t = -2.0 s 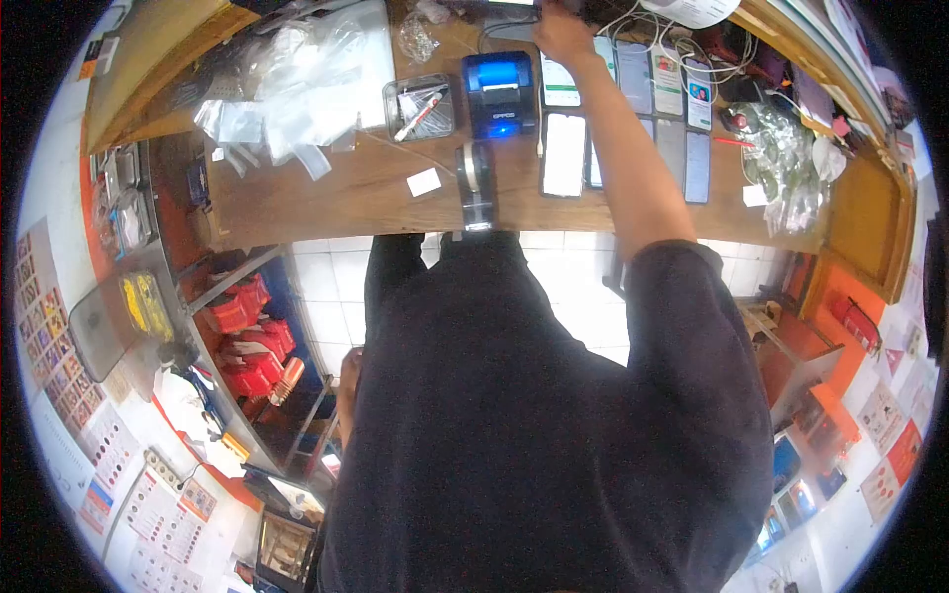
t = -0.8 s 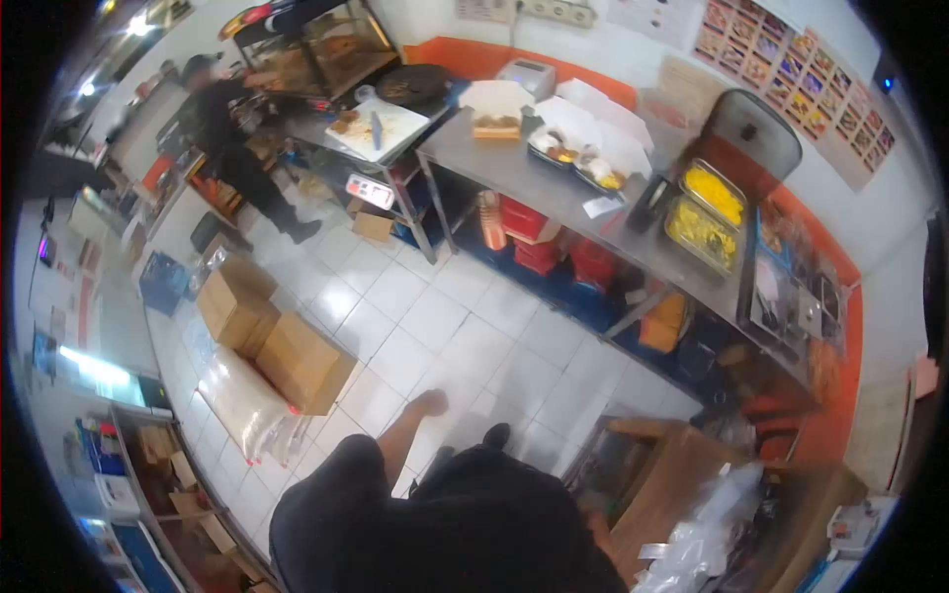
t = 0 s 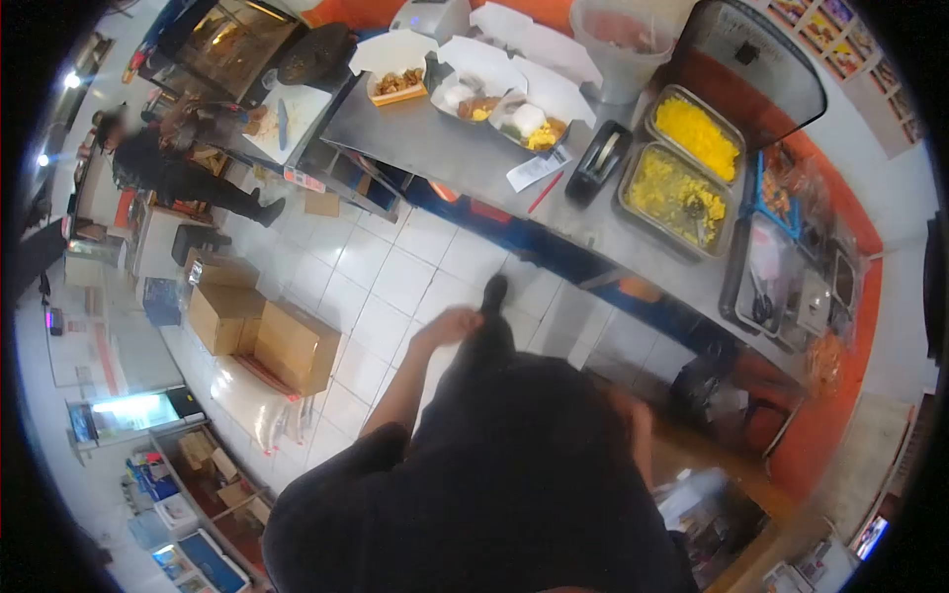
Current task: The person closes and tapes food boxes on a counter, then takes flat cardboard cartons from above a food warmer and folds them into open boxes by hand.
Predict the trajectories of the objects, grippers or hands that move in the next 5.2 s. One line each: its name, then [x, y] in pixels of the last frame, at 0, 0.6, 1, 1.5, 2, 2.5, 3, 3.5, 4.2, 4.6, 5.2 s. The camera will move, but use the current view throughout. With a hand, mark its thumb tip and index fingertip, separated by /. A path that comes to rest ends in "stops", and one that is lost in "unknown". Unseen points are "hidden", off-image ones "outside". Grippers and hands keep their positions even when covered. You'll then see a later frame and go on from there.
orange Mang Katsu meal box: [529, 125] [529, 125] [529, 125] [529, 125] [529, 125] [529, 125] [529, 125] [527, 135] [523, 138] [516, 152] [522, 147]
red pen: [546, 191] [546, 191] [557, 180] [538, 171] [535, 168] [524, 178] [525, 175] [535, 186] stops
left hand: [474, 327]/[476, 324] [502, 131]/[506, 128] [507, 182]/[517, 180] [498, 186]/[518, 184] [493, 180]/[513, 178] [489, 175]/[507, 174] [482, 145]/[492, 124] [487, 130]/[493, 102] [494, 127]/[504, 101] [473, 156]/[497, 115] [484, 143]/[503, 125]
right hand: [604, 400]/[607, 403] [540, 199]/[548, 198] [546, 191]/[553, 178] [537, 164]/[538, 165] [535, 167]/[535, 166] [527, 178]/[525, 177] [534, 177]/[542, 157] [549, 139]/[539, 119] [530, 138]/[554, 135] [514, 172]/[547, 143] [529, 165]/[532, 136]

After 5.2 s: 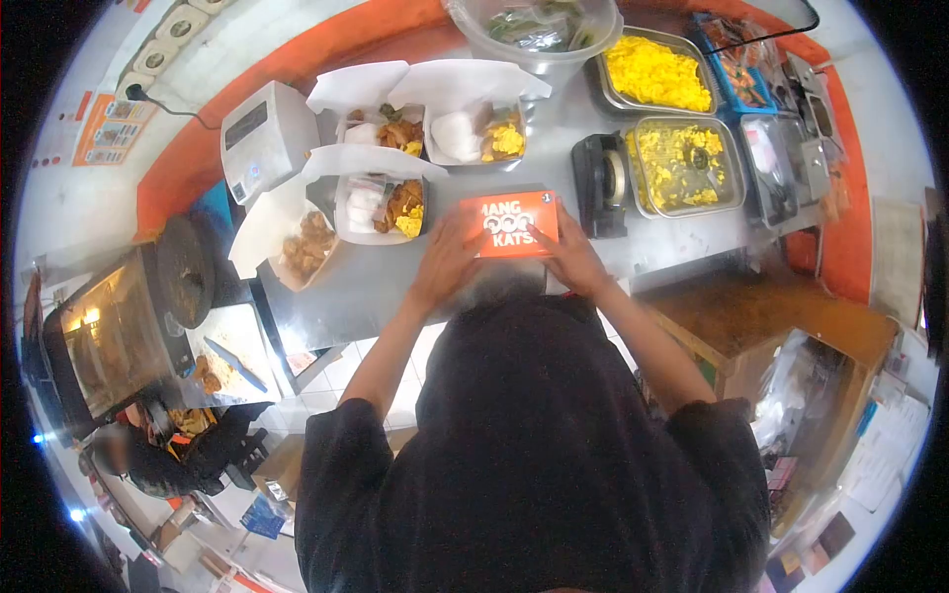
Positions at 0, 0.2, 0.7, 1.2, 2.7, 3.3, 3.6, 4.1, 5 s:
orange Mang Katsu meal box: [510, 225] [511, 216] [515, 206] stops
orange Mang Katsu meal box: [381, 206] [381, 206] [381, 206] [381, 206] [404, 249] [376, 263] [381, 270] [381, 276] [382, 284]
left hand: [479, 264]/[485, 231] [507, 246]/[511, 210] [513, 235]/[517, 199] [527, 227]/[519, 195] [398, 294]/[373, 271] [369, 293]/[340, 284] [392, 311]/[341, 297] [374, 315]/[347, 293] [371, 315]/[334, 303]
right hand: [546, 254]/[531, 225] [542, 251]/[532, 224] [621, 244]/[615, 245] [539, 237]/[540, 247] [451, 218]/[417, 215] [383, 268]/[362, 233] [415, 281]/[392, 229] [419, 281]/[392, 252] [409, 300]/[391, 246]

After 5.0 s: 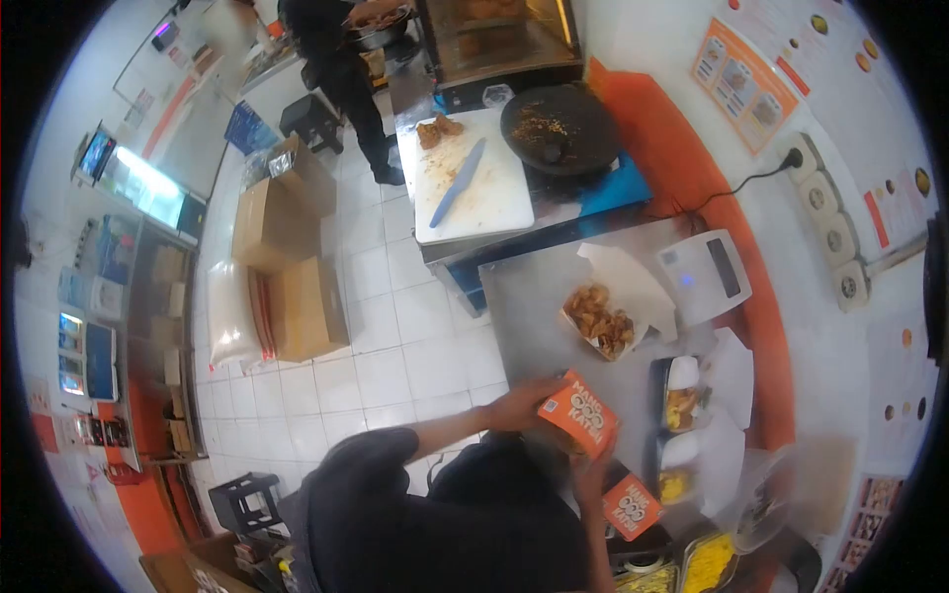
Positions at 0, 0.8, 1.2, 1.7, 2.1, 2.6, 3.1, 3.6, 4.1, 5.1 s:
orange Mang Katsu meal box: [577, 415] [567, 423] [582, 426] [598, 427] [598, 426] [595, 423] [607, 442] [606, 491] [637, 523] [637, 523]
orange Mang Katsu meal box: [681, 394] [681, 394] [681, 394] [681, 394] [681, 394] [681, 394] [681, 394] [681, 394] [685, 388] [595, 422]
left hand: [554, 412]/[569, 376] [527, 421]/[553, 412] [577, 450]/[603, 430] [580, 446]/[612, 423] [599, 449]/[617, 424] [576, 445]/[605, 420] [595, 476]/[614, 448] [583, 522]/[623, 487] [673, 456]/[687, 442] [567, 436]/[567, 436]
right hand: [572, 452]/[614, 428] [565, 463]/[582, 440] [576, 464]/[590, 444] outside [598, 577]/[606, 573] [588, 572]/[580, 574] [599, 489]/[595, 487] [584, 536]/[584, 540] [581, 570]/[586, 568] [671, 444]/[686, 429]

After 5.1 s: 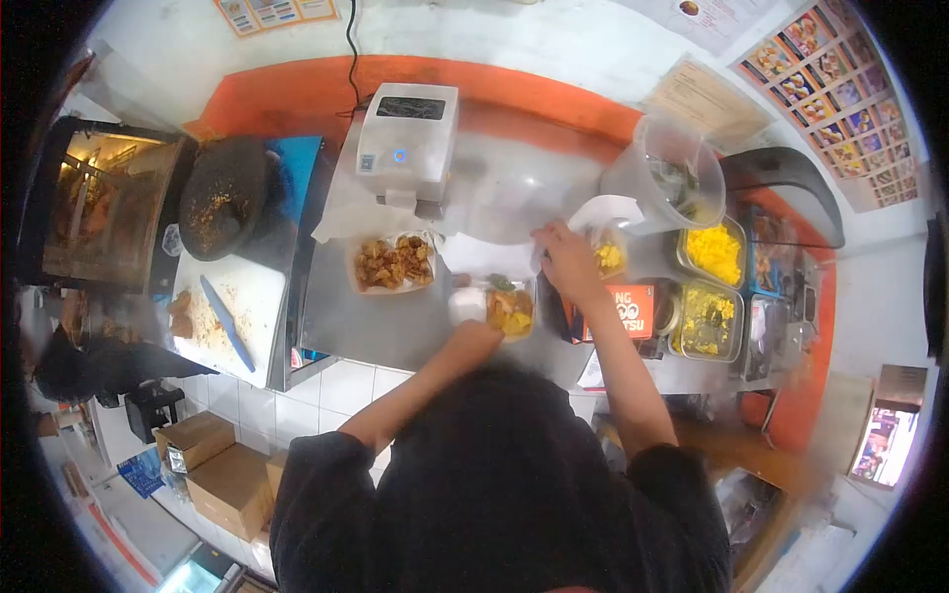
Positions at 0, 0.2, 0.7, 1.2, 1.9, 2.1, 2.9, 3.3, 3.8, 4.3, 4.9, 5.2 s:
orange Mang Katsu meal box: [492, 305] [491, 309] [500, 327] [493, 331] [493, 341] [492, 331] [488, 325] [492, 329] [489, 319] [489, 306] [611, 310] [646, 312]
left hand: [488, 344]/[489, 343] [461, 306]/[464, 273] [461, 341]/[469, 329] [493, 372]/[490, 327] [465, 376]/[466, 344] [458, 361]/[466, 335] [511, 349]/[490, 311] [515, 353]/[502, 320] [497, 347]/[486, 314] [508, 334]/[472, 303] [621, 355]/[602, 314] [636, 344]/[648, 298]
right hand: [545, 257]/[539, 235] [537, 284]/[531, 275] [544, 361]/[537, 342] [508, 370]/[521, 336] [512, 383]/[516, 347] [509, 370]/[507, 341] [566, 382]/[561, 361] [676, 358]/[671, 353] [637, 376]/[644, 360] [656, 383]/[653, 384] [625, 353]/[639, 358] [662, 353]/[663, 350]

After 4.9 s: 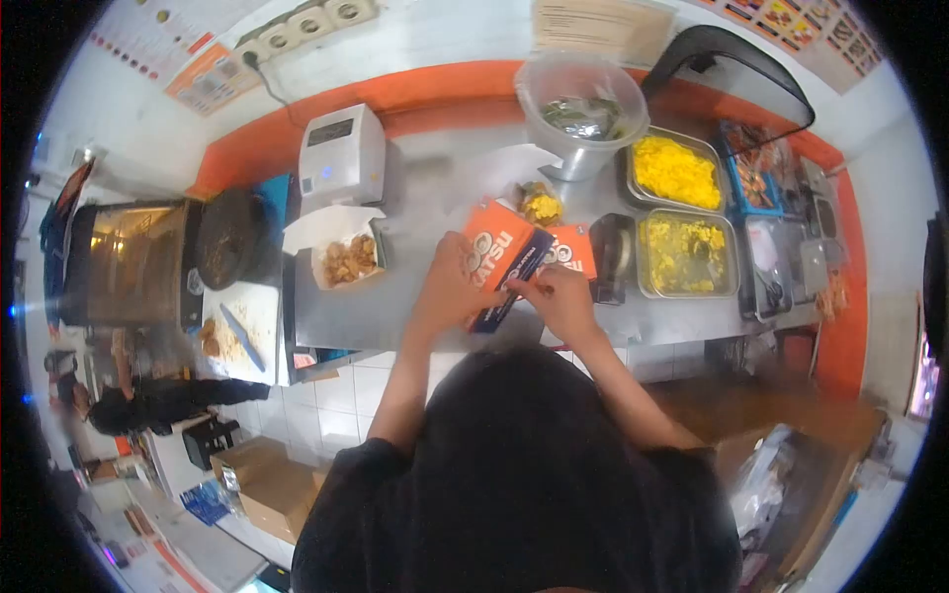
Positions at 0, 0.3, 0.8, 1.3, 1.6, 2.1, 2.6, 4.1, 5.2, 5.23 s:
orange Mang Katsu meal box: [498, 249] [564, 248] [555, 255] stops
orange Mang Katsu meal box: [531, 205] [531, 205] [531, 205] [481, 216] [462, 203] [443, 189] [449, 187] [450, 202] [434, 257] [435, 260]
left hand: [502, 290]/[474, 252] [552, 282]/[548, 230] [475, 226]/[462, 234] [426, 209]/[424, 211] [410, 199]/[411, 208] [413, 193]/[391, 160] [449, 209]/[425, 183] [444, 242]/[421, 208] [444, 282]/[422, 253] [445, 284]/[422, 255]
right hand: [512, 287]/[538, 292] [592, 288]/[600, 286] [588, 185]/[596, 202] [511, 194]/[519, 196] [488, 180]/[497, 182] [467, 163]/[456, 138] [472, 200]/[468, 166] [488, 205]/[465, 177] [625, 281]/[626, 288] [623, 282]/[622, 289]

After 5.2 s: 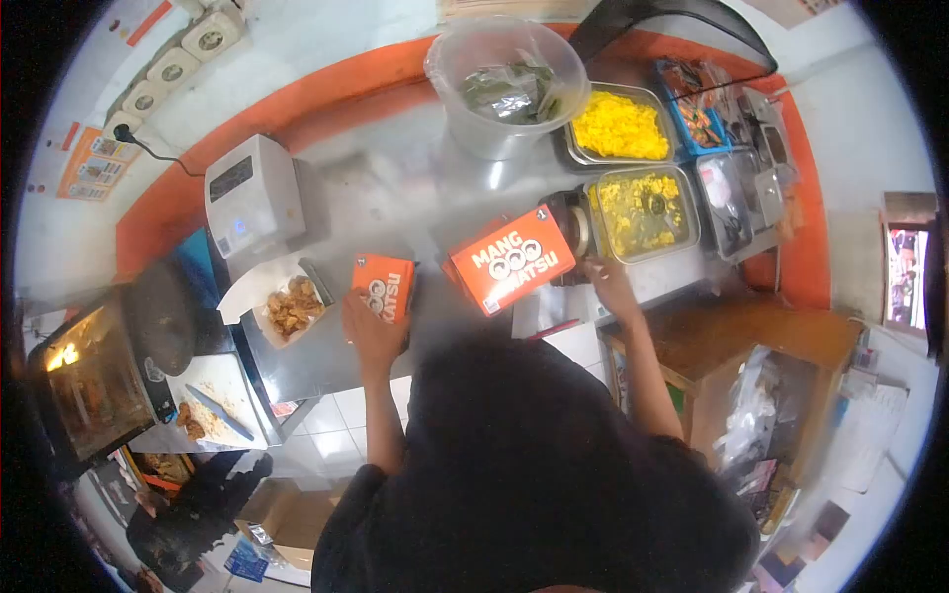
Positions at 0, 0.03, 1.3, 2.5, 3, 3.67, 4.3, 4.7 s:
orange Mang Katsu meal box: [381, 291] [383, 294] [537, 273] [523, 266] stops
small white and yellow snack box: [292, 308] [292, 308] [292, 308] [294, 312] [318, 339] [323, 342] [335, 332] [322, 362]
left hand: [400, 314]/[367, 293] [402, 317]/[368, 295] [541, 326]/[524, 267] [301, 361]/[276, 338] [313, 384]/[281, 358] [309, 397]/[297, 370] [338, 356]/[326, 331] [337, 394]/[309, 374]
right hand: [587, 263]/[588, 266] [585, 264]/[584, 268] [566, 305]/[579, 306] [309, 345]/[294, 298] [335, 359]/[327, 322] [354, 362]/[335, 343] [345, 368]/[329, 350] [496, 399]/[494, 392]

